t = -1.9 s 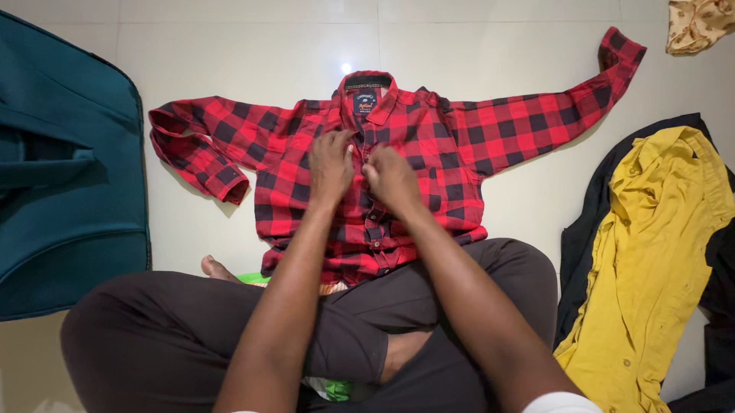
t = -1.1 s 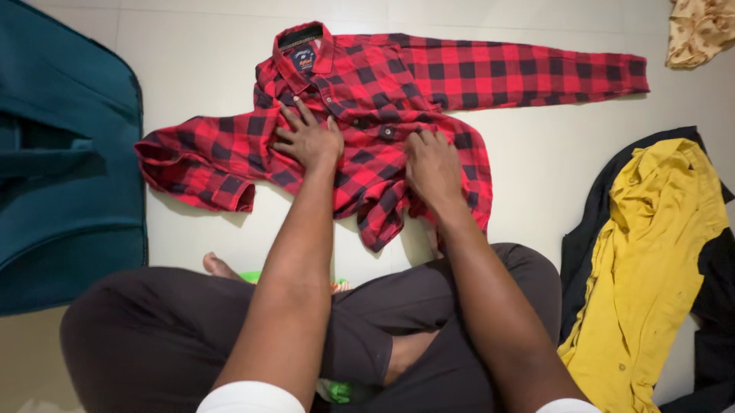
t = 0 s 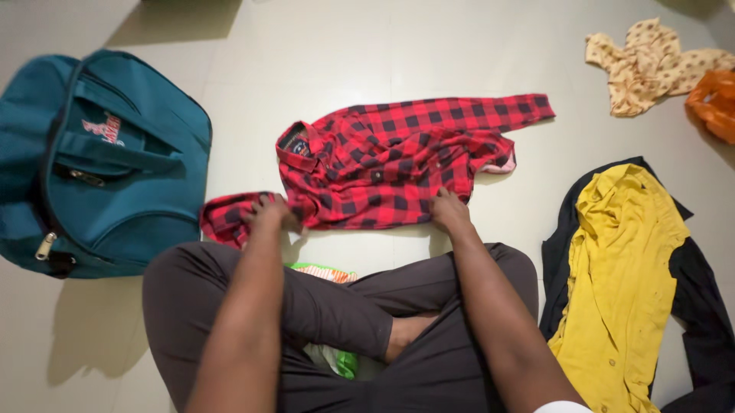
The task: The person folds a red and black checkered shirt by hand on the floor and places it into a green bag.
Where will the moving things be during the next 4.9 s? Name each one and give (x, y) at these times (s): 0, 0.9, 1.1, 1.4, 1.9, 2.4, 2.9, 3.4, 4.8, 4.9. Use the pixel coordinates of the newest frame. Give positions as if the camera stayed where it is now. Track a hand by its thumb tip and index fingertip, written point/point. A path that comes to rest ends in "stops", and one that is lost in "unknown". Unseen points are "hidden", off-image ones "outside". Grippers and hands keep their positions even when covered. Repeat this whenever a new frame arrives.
red and black checkered shirt: (385, 170) (305, 223) (275, 249) (350, 161) (409, 152) (406, 152) (406, 142) (407, 136) (404, 162) (397, 167)
left hand: (302, 228)/(275, 193) (106, 169)/(138, 140) (71, 176)/(105, 148) (265, 66)/(218, 20) (293, 199)/(275, 198) (305, 198)/(305, 169) (309, 165)/(312, 152) (291, 147)/(283, 154) (316, 239)/(302, 199) (310, 227)/(297, 229)
right hand: (433, 211)/(430, 204) (374, 350)/(364, 339) (428, 348)/(386, 324) (499, 124)/(506, 111) (495, 188)/(497, 189) (493, 205)/(510, 206) (510, 167)/(509, 160) (521, 172)/(525, 172) (436, 216)/(443, 174) (439, 220)/(440, 184)

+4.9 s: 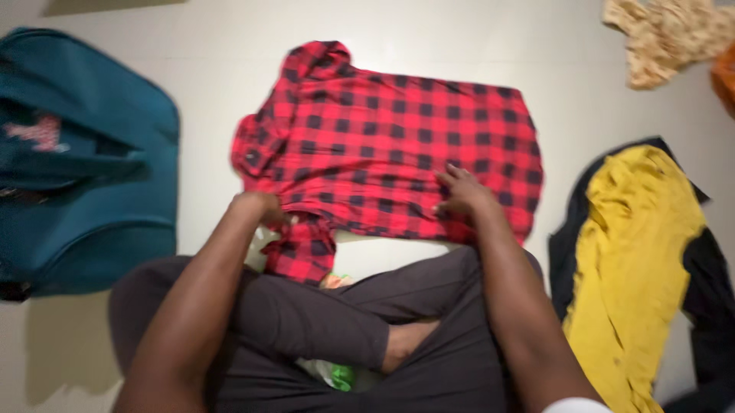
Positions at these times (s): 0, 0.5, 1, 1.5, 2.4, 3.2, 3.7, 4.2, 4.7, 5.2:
red and black checkered shirt: (393, 155) (381, 157) (385, 171) (380, 172) (374, 165) (382, 163) (383, 163) (363, 157) (372, 163) (390, 158)
left hand: (296, 226)/(283, 225) (261, 198)/(250, 165) (237, 160)/(236, 164) (265, 40)/(258, 35) (264, 142)/(218, 132) (291, 152)/(278, 129) (466, 248)/(470, 227) (414, 182)/(413, 182) (459, 237)/(466, 231) (457, 235)/(465, 231)
right hand: (439, 214)/(440, 173) (361, 229)/(347, 194) (361, 231)/(355, 216) (422, 180)/(422, 161) (501, 153)/(533, 155) (511, 160)/(515, 165) (503, 166)/(507, 165) (492, 187)/(503, 176) (548, 168)/(550, 168) (548, 160)/(553, 157)

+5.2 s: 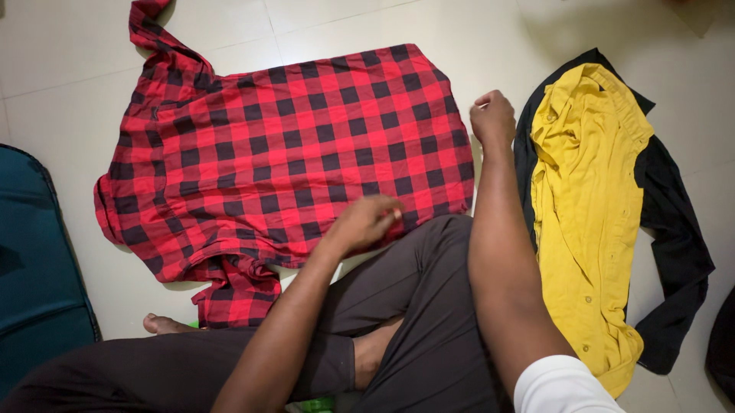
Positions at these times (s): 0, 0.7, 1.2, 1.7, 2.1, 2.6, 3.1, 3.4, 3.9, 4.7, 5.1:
red and black checkered shirt: (293, 158) (291, 144) (291, 144) (291, 144) (292, 160) (284, 180) (285, 165) (282, 159) (289, 150) (287, 162) (286, 148)
left hand: (392, 223)/(400, 216) (316, 168)/(287, 137) (315, 141)/(282, 111) (198, 219)/(153, 211) (204, 220)/(202, 223) (146, 258)/(170, 248) (151, 248)/(160, 244) (155, 249)/(157, 239) (160, 254)/(165, 238) (155, 270)/(160, 264) (135, 224)/(144, 221)
right hand: (474, 109)/(479, 104) (403, 112)/(414, 84) (407, 83)/(418, 55) (362, 194)/(356, 148) (356, 238)/(346, 201) (289, 272)/(283, 236) (329, 221)/(317, 212) (363, 206)/(360, 196) (399, 199)/(393, 192) (452, 187)/(448, 187) (451, 150)/(452, 142)

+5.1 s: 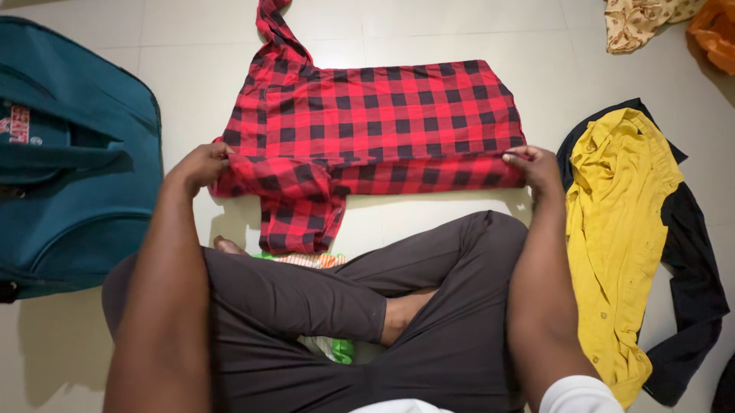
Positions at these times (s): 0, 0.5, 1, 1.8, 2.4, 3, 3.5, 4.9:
left hand: (232, 168)/(238, 168) (240, 192)/(236, 188) (234, 181)/(231, 186) (241, 159)/(237, 155) (250, 188)/(247, 185) (237, 189)/(220, 184) (238, 178)/(234, 176) (243, 194)/(227, 187)
right hand: (504, 161)/(506, 156) (514, 162)/(518, 156) (514, 148)/(523, 145) (437, 152)/(439, 127) (493, 154)/(509, 144) (513, 154)/(517, 147) (409, 195)/(403, 187) (514, 146)/(516, 142)

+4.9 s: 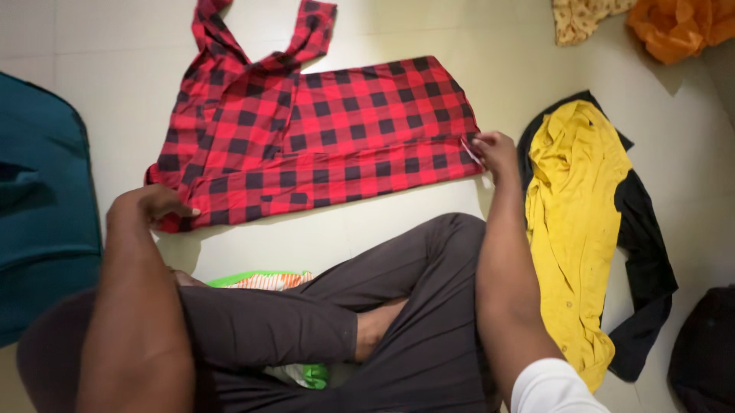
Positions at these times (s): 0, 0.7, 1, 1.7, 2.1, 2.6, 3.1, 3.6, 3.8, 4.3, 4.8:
red and black checkered shirt: (322, 140) (332, 132) (334, 134) (325, 138) (333, 143) (339, 142) (337, 137) (324, 144) stops
left hand: (193, 214)/(175, 206) (185, 209)/(174, 209) (183, 217)/(176, 214) (192, 209)/(176, 203) (194, 219)/(179, 215) (202, 222)/(188, 216) (201, 205)/(186, 206) (203, 200)/(187, 199) (206, 197)/(192, 199) (260, 162)/(236, 146) (318, 188)/(295, 148)
right hand: (477, 141)/(479, 137) (469, 159)/(471, 157) (474, 153)/(472, 151) (472, 158)/(477, 161) (470, 155)/(477, 152) (463, 143)/(468, 140) (461, 137)/(468, 136) (472, 136)/(475, 136) (462, 127)/(465, 123) (394, 147)/(393, 121) (442, 131)/(463, 106)

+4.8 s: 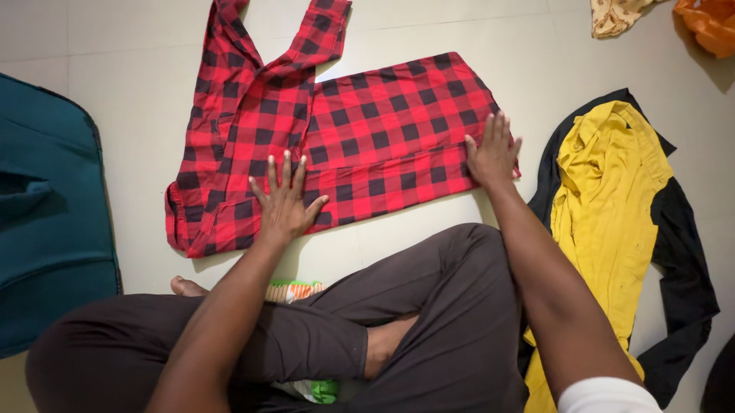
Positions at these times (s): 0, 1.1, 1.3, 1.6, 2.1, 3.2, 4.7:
left hand: (327, 198)/(302, 157) (297, 177)/(271, 142) (297, 175)/(271, 142) (296, 177)/(269, 143) (295, 174)/(264, 141) (187, 218)/(178, 208) (189, 242)/(184, 231)
right hand: (460, 135)/(484, 107) (429, 82)/(445, 58) (414, 108)/(427, 81) (460, 116)/(472, 95) (427, 123)/(434, 94) (497, 154)/(500, 148) (482, 166)/(488, 160)

